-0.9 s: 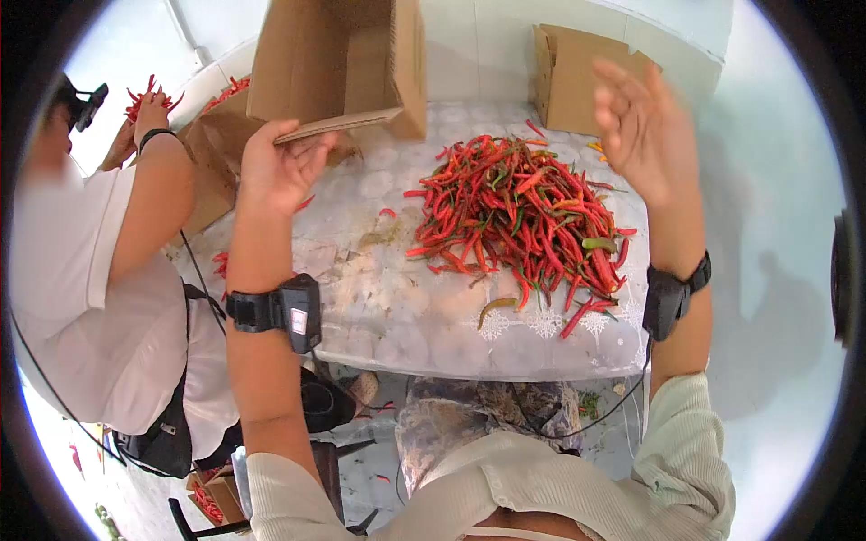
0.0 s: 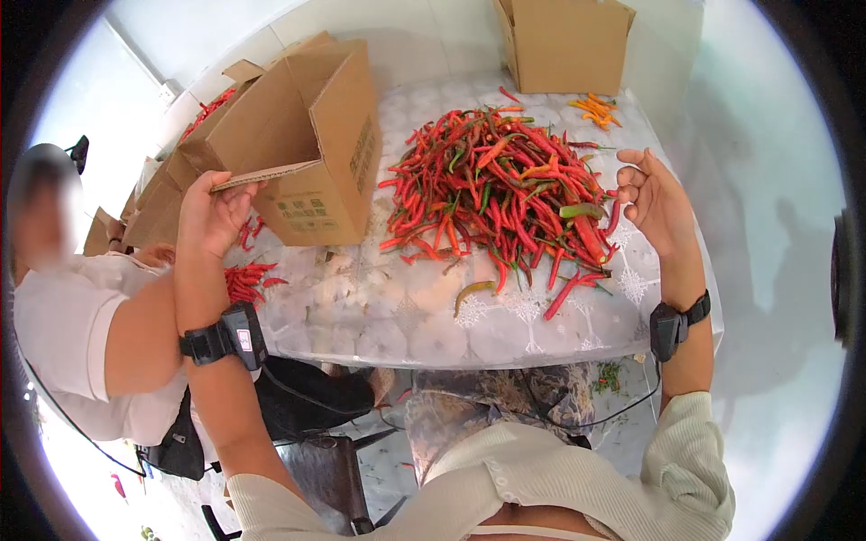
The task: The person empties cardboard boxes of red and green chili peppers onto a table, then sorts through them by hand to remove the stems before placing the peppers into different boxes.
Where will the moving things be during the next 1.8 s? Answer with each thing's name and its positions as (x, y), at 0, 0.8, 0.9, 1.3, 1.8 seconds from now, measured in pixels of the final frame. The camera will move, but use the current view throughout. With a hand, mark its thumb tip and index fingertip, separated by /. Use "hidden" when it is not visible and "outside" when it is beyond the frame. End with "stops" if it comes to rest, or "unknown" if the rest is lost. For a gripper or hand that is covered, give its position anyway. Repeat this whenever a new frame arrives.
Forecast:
open cardboard box with green print: (306, 151) (328, 148) (325, 147) (314, 143) (339, 132)
thick green chili pepper: (582, 211) (576, 211) (571, 205) (581, 147) (537, 181)
left hand: (224, 172)/(235, 175) (233, 179)/(256, 173) (236, 177)/(259, 172) (213, 173)/(236, 169) (437, 198)/(442, 188)
right hand: (650, 153)/(622, 156) (588, 216)/(585, 201) (585, 209)/(582, 195) (590, 146)/(568, 128) (544, 175)/(543, 171)

